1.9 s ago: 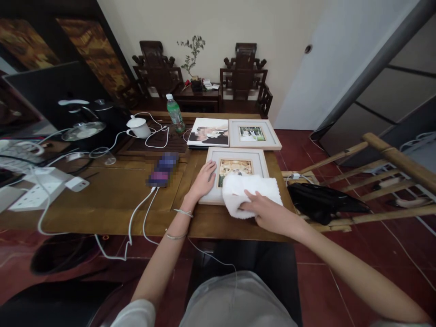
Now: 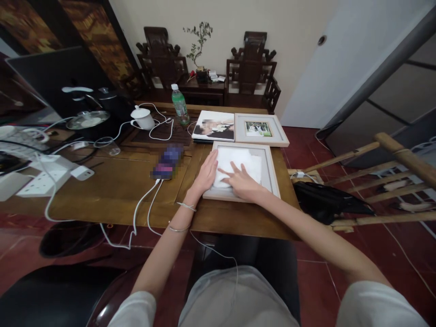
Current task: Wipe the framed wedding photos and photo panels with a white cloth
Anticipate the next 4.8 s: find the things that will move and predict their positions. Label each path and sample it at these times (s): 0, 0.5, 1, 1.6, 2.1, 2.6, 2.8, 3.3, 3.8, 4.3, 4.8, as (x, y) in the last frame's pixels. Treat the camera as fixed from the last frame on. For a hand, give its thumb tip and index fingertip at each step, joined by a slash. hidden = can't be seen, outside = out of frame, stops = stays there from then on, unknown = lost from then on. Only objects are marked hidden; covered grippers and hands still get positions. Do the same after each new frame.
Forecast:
white cloth: (238, 168) (273, 172) (231, 143) (278, 153) (277, 181) (259, 135) (259, 147) (261, 190) (262, 143) (263, 182) (256, 149)
left hand: (217, 161)/(220, 151) (219, 168)/(224, 159) (218, 168)/(223, 161) (214, 170)/(224, 162) (214, 170)/(224, 160) (214, 170)/(224, 160) (214, 170)/(224, 160) (216, 169)/(224, 160) (216, 168)/(225, 160) (215, 169)/(225, 161) (219, 169)/(225, 161)
right hand: (236, 185)/(219, 183) (273, 189)/(255, 182) (227, 155)/(214, 151) (275, 166)/(262, 164) (282, 198)/(259, 193) (263, 152)/(247, 148) (258, 159)/(244, 153) (267, 207)/(241, 202) (262, 157)/(247, 150) (266, 201)/(241, 196) (257, 164)/(241, 158)

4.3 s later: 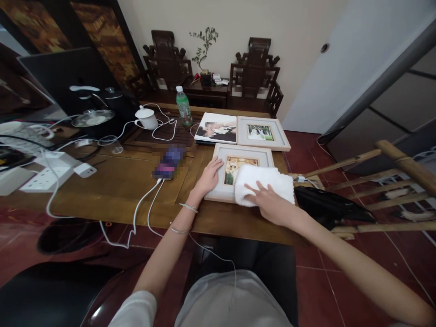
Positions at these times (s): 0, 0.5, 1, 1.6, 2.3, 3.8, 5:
white cloth: (264, 185) (258, 152) (251, 182) (241, 149) (288, 167) (253, 186) (247, 188)
right hand: (266, 205)/(242, 199) (258, 167)/(242, 161) (252, 199)/(230, 195) (228, 162)/(225, 162) (281, 178)/(271, 178) (243, 200)/(233, 199) (243, 205)/(229, 206)

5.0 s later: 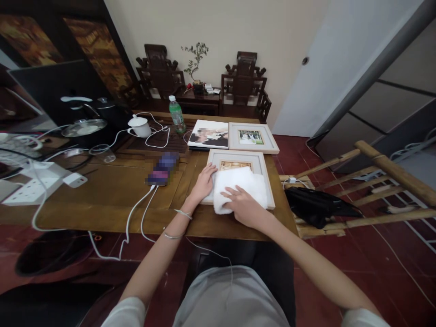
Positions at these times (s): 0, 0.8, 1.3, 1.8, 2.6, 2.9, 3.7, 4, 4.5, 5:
white cloth: (240, 190) (275, 169) (235, 147) (270, 156) (257, 157) (254, 160) (259, 156) (253, 173) (240, 175) (227, 150)
right hand: (236, 207)/(223, 208) (270, 181)/(260, 181) (227, 161)/(223, 160) (262, 163)/(254, 163) (258, 172)/(244, 165) (252, 175)/(240, 169) (257, 169)/(242, 163) (253, 189)/(236, 186) (238, 191)/(222, 187) (221, 162)/(212, 159)

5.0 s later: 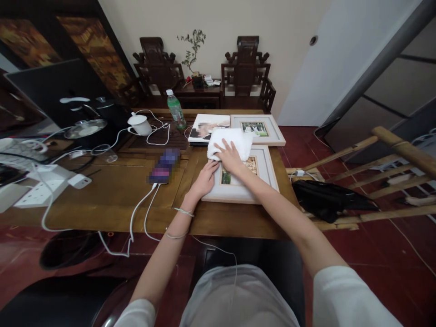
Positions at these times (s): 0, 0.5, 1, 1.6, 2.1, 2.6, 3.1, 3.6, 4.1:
white cloth: (230, 144) (271, 146) (261, 185) (238, 158) (235, 187) (242, 189) (250, 189) (291, 193) (278, 154)
left hand: (214, 172)/(222, 165) (213, 174)/(223, 166) (217, 171)/(223, 163) (219, 168)/(219, 156) (218, 169)/(222, 163) stops
right hand: (224, 157)/(214, 154) (264, 157)/(254, 156) (263, 202)/(241, 200) (222, 169)/(219, 166) (221, 205)/(216, 204) (231, 206)/(222, 204) (239, 207)/(227, 203) (285, 211)/(266, 205) (275, 167)/(262, 165)

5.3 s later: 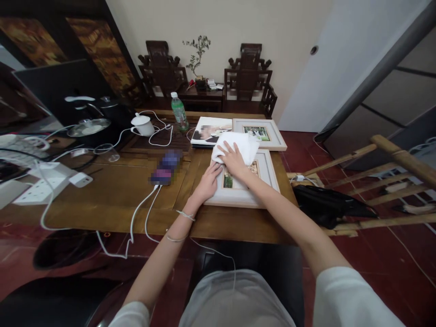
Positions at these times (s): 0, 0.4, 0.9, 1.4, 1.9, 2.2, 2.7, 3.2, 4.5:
white cloth: (235, 148) (270, 149) (284, 186) (259, 149) (263, 196) (261, 169) (256, 171) (251, 174) (266, 150)
right hand: (225, 159)/(218, 158) (262, 158)/(252, 157) (283, 205)/(263, 202) (260, 163)/(245, 159) (268, 215)/(241, 208) (260, 186)/(242, 178) (253, 186)/(237, 183) (252, 189)/(233, 185) (265, 164)/(251, 157)

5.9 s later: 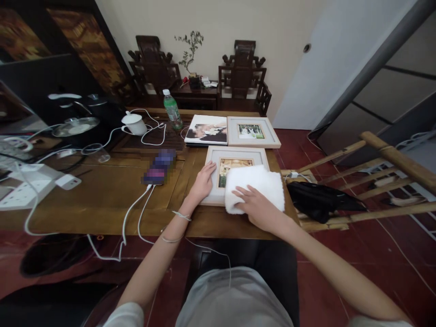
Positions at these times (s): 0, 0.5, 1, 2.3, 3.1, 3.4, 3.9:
white cloth: (254, 189) (282, 191) (272, 152) (265, 155) (257, 195) (257, 158) (253, 187)
right hand: (248, 208)/(234, 207) (278, 212)/(261, 210) (266, 163)/(255, 162) (283, 179)/(259, 170) (263, 214)/(237, 209) (255, 174)/(239, 165) (253, 207)/(231, 201)

